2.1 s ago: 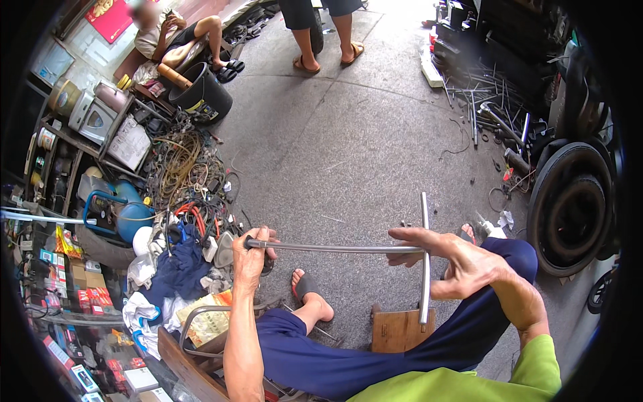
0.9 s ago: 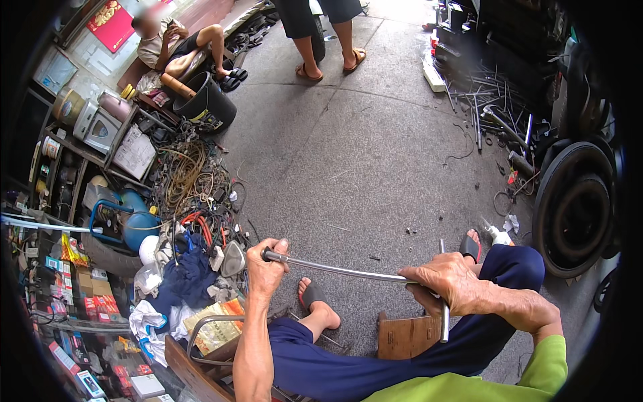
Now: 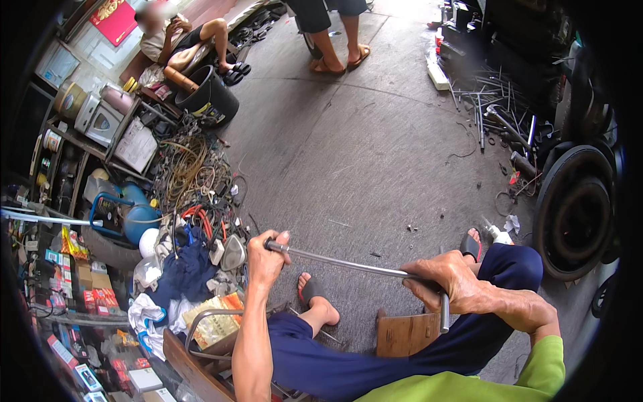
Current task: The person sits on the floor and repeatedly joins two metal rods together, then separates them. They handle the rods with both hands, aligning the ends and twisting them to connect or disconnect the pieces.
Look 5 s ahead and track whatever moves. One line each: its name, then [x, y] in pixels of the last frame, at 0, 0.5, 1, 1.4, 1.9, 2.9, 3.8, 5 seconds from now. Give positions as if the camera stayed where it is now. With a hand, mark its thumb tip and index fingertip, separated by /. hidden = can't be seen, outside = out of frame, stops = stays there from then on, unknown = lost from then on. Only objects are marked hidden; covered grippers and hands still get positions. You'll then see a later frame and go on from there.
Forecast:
black metal part with pulley: [271, 247] [260, 257] [255, 243] [252, 243] [253, 243] [250, 250] [262, 247] [274, 242]
left hand: [289, 232]/[286, 247] [264, 228]/[268, 236] [277, 229]/[277, 231] [277, 226]/[275, 225] [277, 223]/[276, 221] [272, 226]/[269, 227] [287, 233]/[286, 241] [298, 231]/[292, 238]
right hand: [411, 286]/[405, 271] [408, 289]/[405, 273] [410, 277]/[407, 272] [411, 274]/[407, 274] [417, 257]/[409, 276] [416, 270]/[403, 290] [408, 280]/[403, 290] [425, 243]/[403, 282]

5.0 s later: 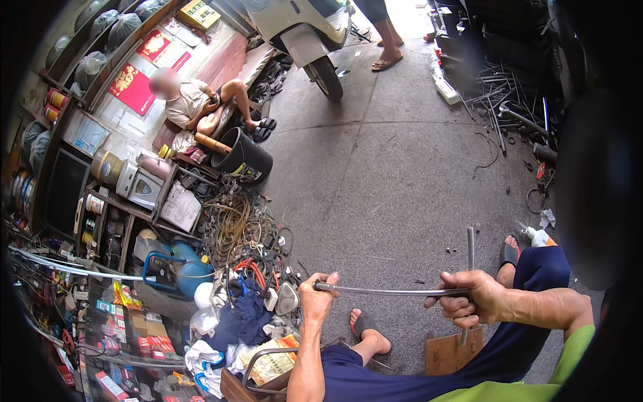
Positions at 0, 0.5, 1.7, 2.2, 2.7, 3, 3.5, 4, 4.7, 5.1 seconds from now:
T-handle socket wrench: [394, 292] [401, 279] [419, 259] [414, 250] [411, 259] [411, 252] [412, 245] [410, 249] [418, 252] [417, 252]
black metal part with pulley: [318, 287] [336, 292] [353, 295] [350, 289] [349, 293] [347, 288] [336, 279] [331, 278] [345, 292] [348, 292]
small silver open-end spanner: hidden hidden [352, 311] [348, 305] [345, 309] [342, 303] [334, 293] [336, 302] [340, 314] [344, 312]
left hand: [338, 275]/[334, 281] [346, 283]/[342, 275] [357, 275]/[362, 292] [354, 273]/[359, 282] [357, 277]/[358, 281] [345, 271]/[354, 275] [326, 266]/[339, 264] [335, 273]/[338, 271] [352, 277]/[354, 279] [353, 274]/[356, 279]
right hand: [445, 269]/[430, 307] [454, 253]/[437, 292] [489, 201]/[471, 192] [472, 216]/[456, 224] [470, 243]/[447, 244] [474, 231]/[452, 235] [479, 227]/[455, 229] [483, 230]/[457, 230] [479, 221]/[454, 216] [478, 218]/[467, 205]

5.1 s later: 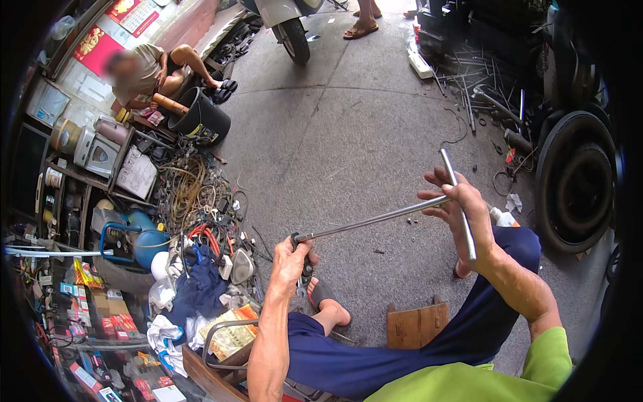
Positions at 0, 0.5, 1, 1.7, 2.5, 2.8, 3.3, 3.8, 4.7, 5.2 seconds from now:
T-handle socket wrench: [380, 218] [382, 216] [400, 236] [379, 250] [368, 265] [361, 264] [360, 269] [355, 270] [352, 267] [347, 264]
black metal part with pulley: [303, 259] [306, 259] [328, 280] [308, 276] [301, 267] [299, 260] [295, 264] [291, 261] [290, 258] [285, 256]
small silver open-end spanner: [299, 281] [302, 282] [317, 295] [297, 292] hidden hidden hidden hidden hidden hidden
left hand: [309, 240]/[312, 245] [310, 242]/[314, 247] [341, 263]/[343, 270] [320, 265]/[322, 269] [311, 262]/[312, 265] [305, 262]/[306, 265] [305, 264]/[300, 269] [300, 263]/[298, 267] [298, 260]/[293, 263] [292, 255]/[286, 260]
right hand: [452, 184]/[436, 172] [489, 164]/[439, 161] [497, 213]/[456, 211] [423, 275]/[415, 251] [415, 292]/[394, 269] [411, 291]/[387, 269] [410, 295]/[386, 274] [401, 297]/[380, 275] [407, 296]/[381, 271] [404, 295]/[378, 270]

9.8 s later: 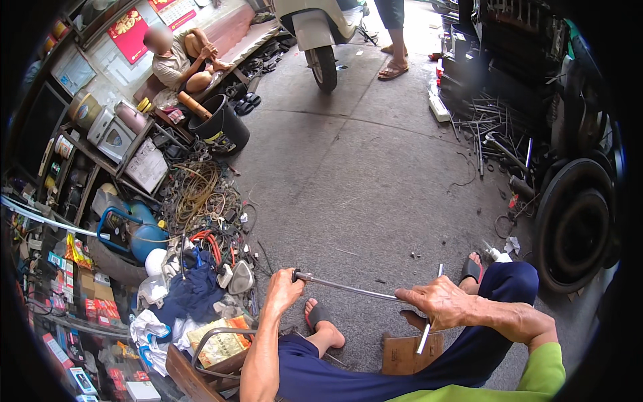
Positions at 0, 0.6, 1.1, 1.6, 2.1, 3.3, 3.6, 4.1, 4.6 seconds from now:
T-handle socket wrench: [364, 291] [363, 294] [363, 294] [359, 290] [362, 294] [359, 298] [360, 299] [355, 296] [374, 283]
black metal part with pulley: [295, 276] [298, 278] [298, 279] [297, 276] [300, 281] [298, 284] [299, 286] [294, 285] [303, 289]
left hand: [302, 279]/[301, 281] [305, 281]/[302, 283] [305, 281]/[300, 284] [307, 282]/[301, 284] [310, 284]/[301, 285] [306, 289]/[300, 290] [307, 290]/[299, 291] [305, 290]/[298, 291] [313, 291]/[313, 290]
right hand: [409, 316]/[398, 295] [408, 319]/[400, 298] [407, 318]/[400, 299] [407, 320]/[398, 298] [410, 320]/[403, 301] [403, 323]/[399, 307] [403, 323]/[401, 308] [404, 321]/[395, 303] [416, 283]/[415, 273]

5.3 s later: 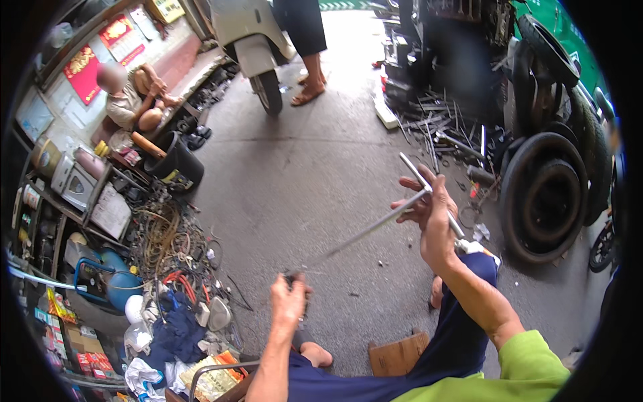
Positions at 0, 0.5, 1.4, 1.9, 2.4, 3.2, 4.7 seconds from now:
T-handle socket wrench: [370, 230] [385, 239] [393, 233] [384, 240] [389, 248] [397, 246] [396, 292]
black metal part with pulley: [296, 288] [335, 301] [357, 324] [351, 329] [354, 336] [360, 337] [346, 343]
small silver open-end spanner: hidden [329, 315] [347, 339] [343, 343] [344, 350] [350, 348] [338, 362]
left hand: [299, 275]/[299, 280] [334, 276]/[339, 284] [358, 304]/[367, 310] [352, 307]/[357, 314] [358, 313]/[365, 321] [366, 313]/[372, 322] [353, 333]/[354, 339]
right hand: [440, 179]/[418, 169] [456, 168]/[431, 185] [423, 201]/[390, 192] [390, 222]/[377, 219] [389, 229]/[385, 232] [426, 198]/[427, 158] [418, 250]/[444, 256]

